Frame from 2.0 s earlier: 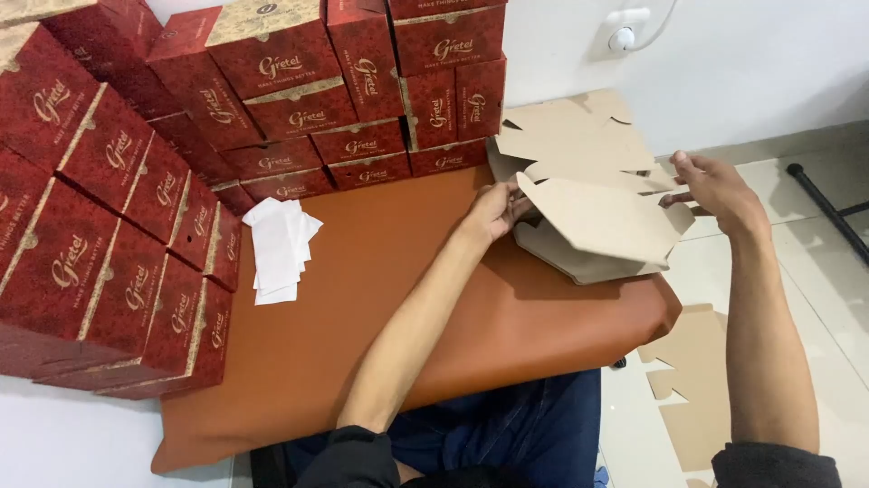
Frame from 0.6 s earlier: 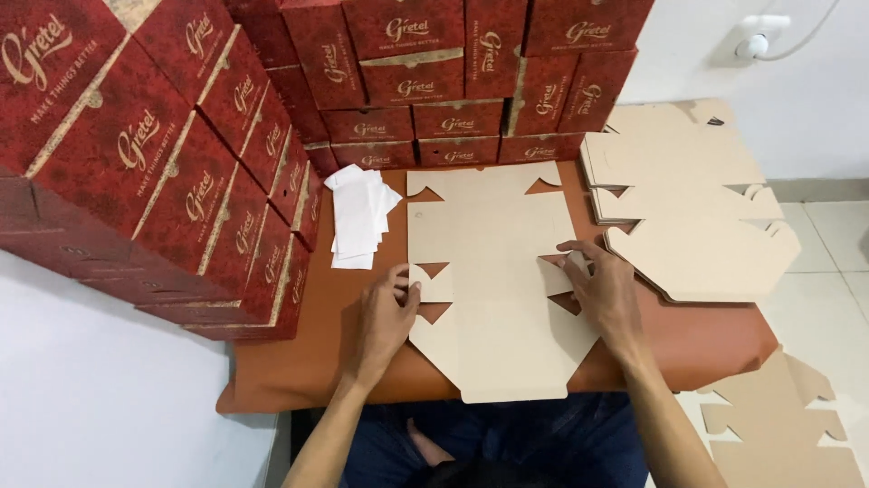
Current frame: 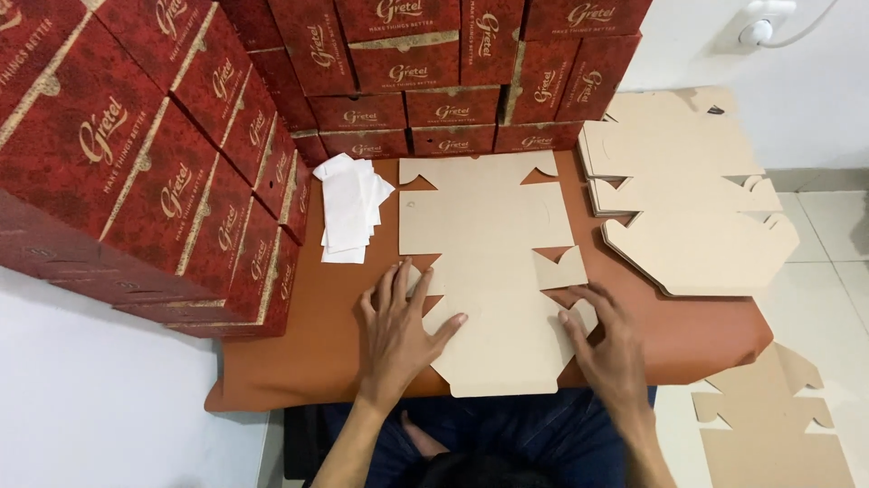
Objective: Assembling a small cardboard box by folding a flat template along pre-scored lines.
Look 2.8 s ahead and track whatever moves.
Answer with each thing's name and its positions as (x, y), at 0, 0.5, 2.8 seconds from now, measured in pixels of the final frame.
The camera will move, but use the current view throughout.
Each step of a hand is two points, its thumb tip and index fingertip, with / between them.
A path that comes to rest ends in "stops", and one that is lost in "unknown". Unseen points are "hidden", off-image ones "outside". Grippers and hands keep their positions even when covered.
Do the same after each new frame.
right hand: (561, 319)/(576, 293) (556, 349)/(585, 302) unknown

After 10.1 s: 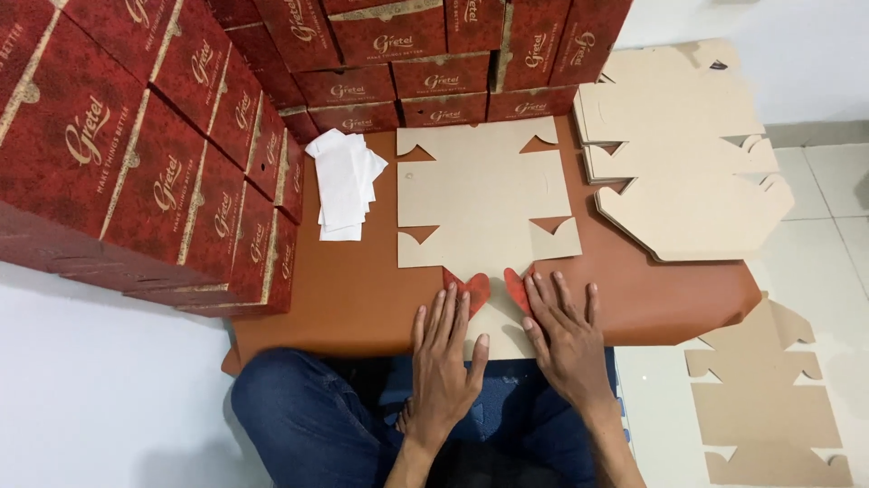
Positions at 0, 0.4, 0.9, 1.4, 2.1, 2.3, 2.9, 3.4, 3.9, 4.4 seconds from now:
left hand: (485, 339)/(465, 293) (485, 341)/(468, 296) (470, 334)/(452, 287) (466, 344)/(468, 313) (482, 338)/(471, 319) (483, 337)/(473, 318) (473, 335)/(475, 316) (471, 339)/(473, 316) (454, 316)/(451, 292) (419, 261)/(401, 234)
right hand: (523, 322)/(531, 280) (516, 330)/(516, 285) (514, 332)/(519, 282) (543, 340)/(528, 311) (508, 341)/(521, 322) (507, 342)/(522, 323) (549, 275)/(577, 238) (503, 287)/(510, 246) (501, 284)/(505, 248) (499, 281)/(499, 253)

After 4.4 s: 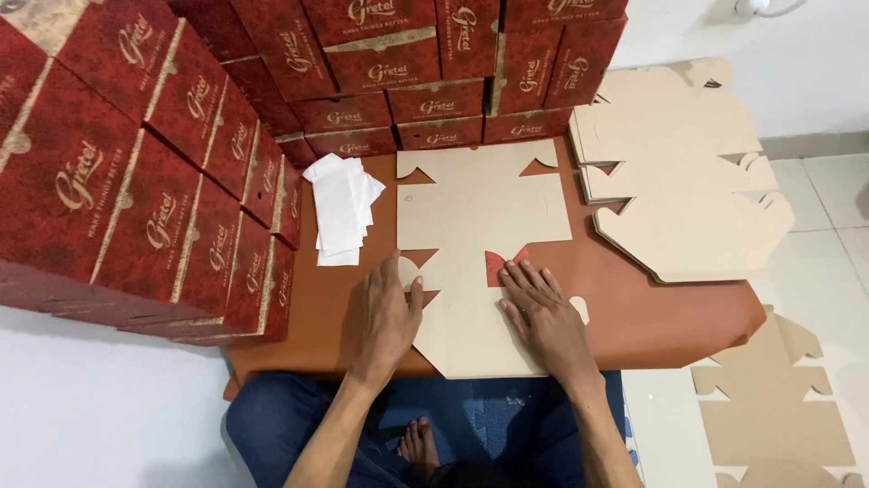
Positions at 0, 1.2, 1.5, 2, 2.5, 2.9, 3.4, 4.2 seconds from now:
left hand: (417, 281)/(400, 254) (484, 315)/(471, 271) (487, 316)/(473, 271) (481, 313)/(454, 242) (475, 315)/(444, 252) (474, 318)/(439, 251) (466, 312)/(432, 248) (428, 331)/(447, 285)
right hand: (499, 301)/(498, 272) (499, 299)/(496, 270) (501, 302)/(498, 271) (556, 234)/(562, 211) (537, 219)/(544, 186) (508, 215)/(494, 202) (519, 206)/(509, 187) (546, 309)/(537, 289)

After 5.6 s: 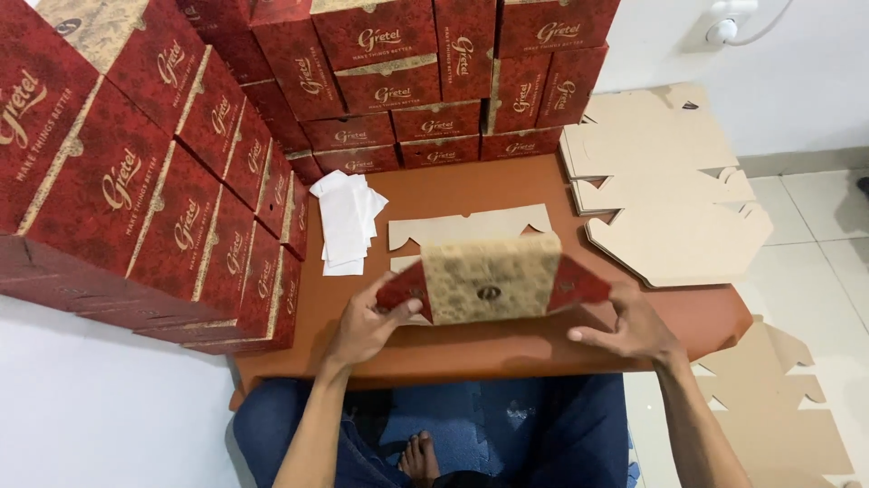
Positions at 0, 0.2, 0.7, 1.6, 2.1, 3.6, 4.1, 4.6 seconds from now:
cardboard box template, brown inside and red printed outside: (485, 275) (478, 267) (475, 258) (477, 266) (475, 266) (479, 265) (478, 270) (478, 284)
left hand: (418, 308)/(419, 292) (416, 284)/(411, 267) (420, 255)/(399, 240) (464, 292)/(426, 251) (463, 290)/(425, 252) (443, 284)/(402, 225) (417, 309)/(437, 292) (419, 326)/(441, 304)
right hand: (575, 331)/(570, 306) (556, 312)/(546, 282) (532, 289)/(572, 247) (496, 301)/(518, 260) (502, 297)/(518, 259) (518, 274)/(535, 234) (533, 296)/(526, 286) (511, 299)/(509, 297)

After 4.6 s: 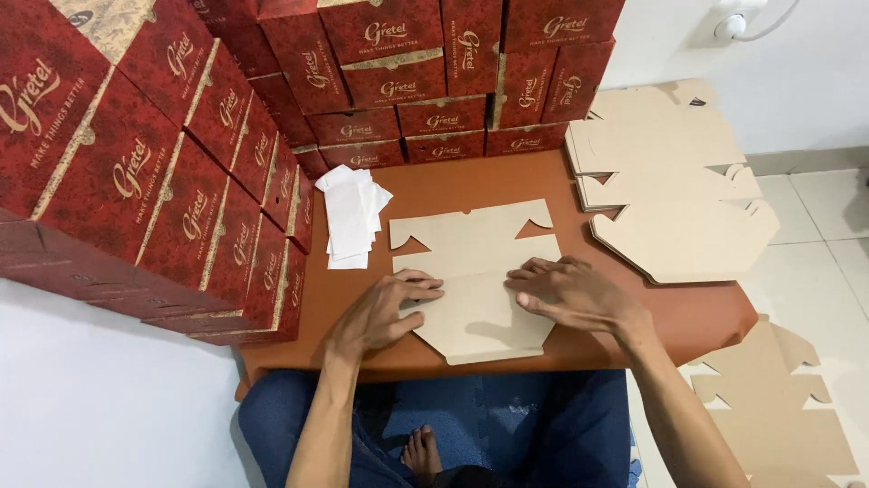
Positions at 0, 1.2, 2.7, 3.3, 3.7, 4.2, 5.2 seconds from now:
cardboard box template, brown inside and red printed outside: (478, 278) (475, 278) (476, 281) (481, 268) (478, 271) (480, 250) (480, 249)
left hand: (420, 319)/(441, 298) (495, 332)/(475, 285) (458, 317)/(458, 293) (471, 337)/(461, 309) (462, 317)/(443, 297) (451, 302)/(446, 274) (456, 303)/(449, 271)
right hand: (511, 292)/(509, 291) (466, 269)/(461, 234) (470, 287)/(458, 269) (469, 266)/(476, 249) (459, 263)/(477, 249) (478, 245)/(495, 239) (552, 298)/(588, 263)

